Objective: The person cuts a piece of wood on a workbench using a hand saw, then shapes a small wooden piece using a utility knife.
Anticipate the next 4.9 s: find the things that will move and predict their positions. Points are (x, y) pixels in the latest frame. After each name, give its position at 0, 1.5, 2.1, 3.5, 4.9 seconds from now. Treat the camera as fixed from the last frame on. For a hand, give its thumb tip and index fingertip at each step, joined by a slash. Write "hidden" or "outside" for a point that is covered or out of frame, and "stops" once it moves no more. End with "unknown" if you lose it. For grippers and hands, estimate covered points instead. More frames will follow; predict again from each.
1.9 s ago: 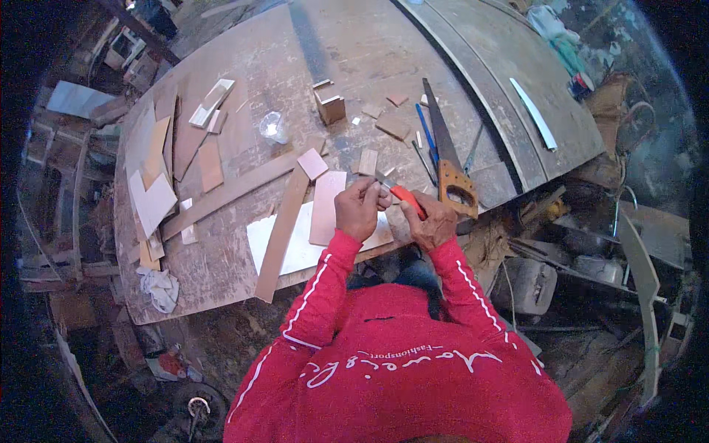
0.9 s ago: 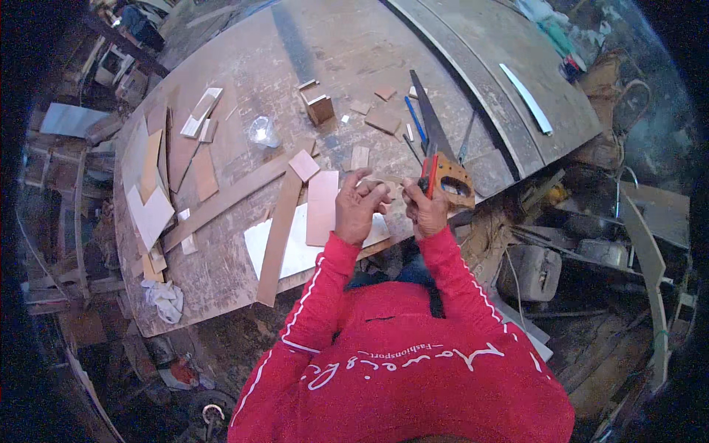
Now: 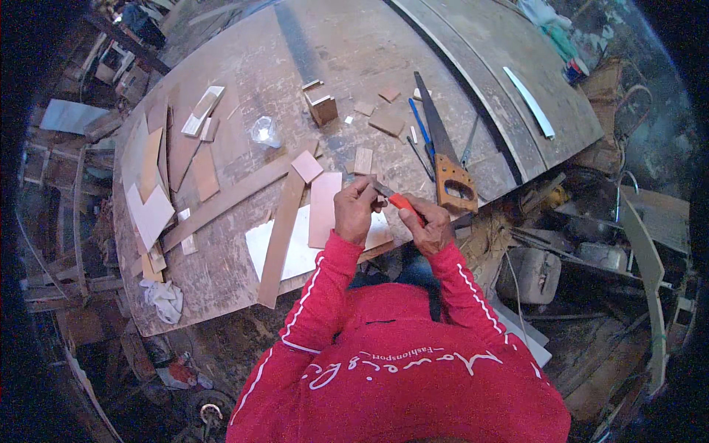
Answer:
red utility knife: (401, 204) (403, 208) (412, 184) (376, 232) (383, 234)
small thin wooden strip: (372, 183) (373, 194) (386, 200) (359, 215) (362, 216)
left hand: (375, 184)/(382, 180) (369, 190)/(373, 186) (382, 208)/(384, 200) (354, 217)/(351, 216) (359, 215)/(353, 214)
right hand: (405, 210)/(404, 197) (410, 209)/(398, 208) (392, 198)/(394, 192) (380, 235)/(382, 238) (386, 242)/(387, 242)

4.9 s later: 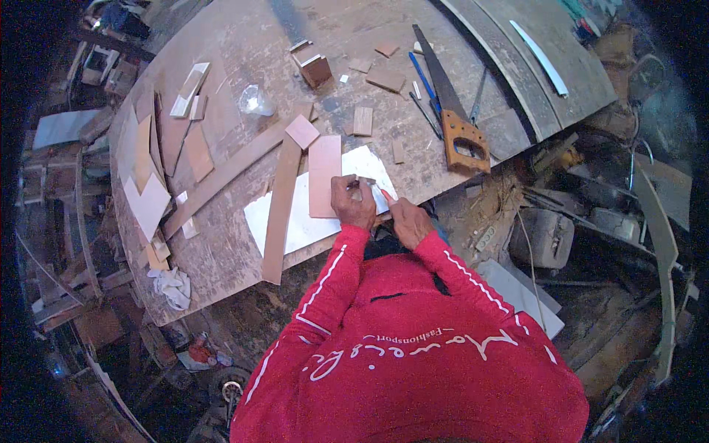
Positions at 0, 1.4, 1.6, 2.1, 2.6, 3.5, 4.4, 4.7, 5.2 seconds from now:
red utility knife: (389, 198) (392, 149) (387, 149) (388, 147) (388, 148) (400, 182) (394, 186) (390, 187) (386, 187)
small thin wooden strip: (364, 181) (368, 151) (365, 156) (368, 155) (368, 153) (364, 171) (370, 173) stops
left hand: (361, 180)/(355, 179) (358, 162)/(354, 158) (360, 165)/(354, 159) (360, 160)/(355, 152) (356, 156)/(354, 147) (358, 173)/(352, 170) (365, 175)/(363, 172) stops
right hand: (393, 208)/(393, 207) (387, 144)/(384, 142) (382, 141)/(377, 143) (385, 147)/(384, 152) (383, 154)/(382, 151) (404, 191)/(405, 181) (401, 193)/(396, 180) stops

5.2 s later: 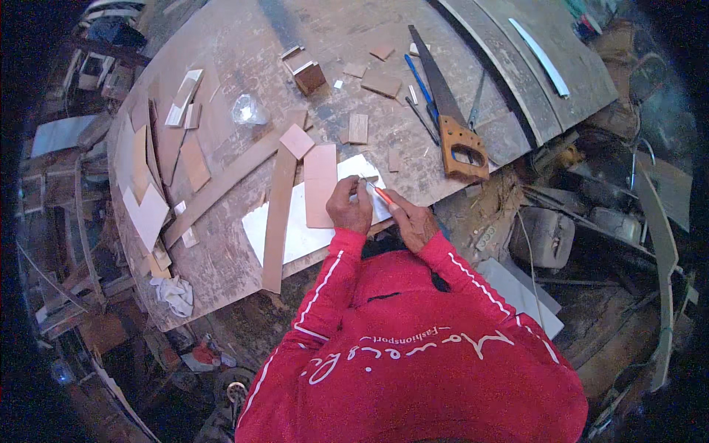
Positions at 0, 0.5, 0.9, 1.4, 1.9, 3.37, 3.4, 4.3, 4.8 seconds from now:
red utility knife: (383, 196) (393, 197) (394, 194) (403, 173) (388, 154) (394, 144) (394, 145) (406, 150) (406, 150)
small thin wooden strip: (368, 179) (370, 180) (370, 181) (371, 174) (361, 181) (366, 169) (365, 168) (363, 178) (350, 174)
left hand: (361, 183)/(358, 179) (363, 184)/(361, 181) (363, 185)/(362, 182) (355, 175)/(354, 171) (348, 172)/(346, 164) (360, 181)/(356, 172) (359, 181)/(355, 172) (359, 186)/(340, 166) (353, 180)/(339, 166)
right hand: (395, 207)/(389, 190) (402, 203)/(394, 188) (401, 202)/(395, 187) (403, 186)/(400, 185) (391, 168)/(391, 164) (398, 151)/(404, 146) (399, 153)/(405, 145) (362, 165)/(369, 172) (360, 160)/(362, 174)

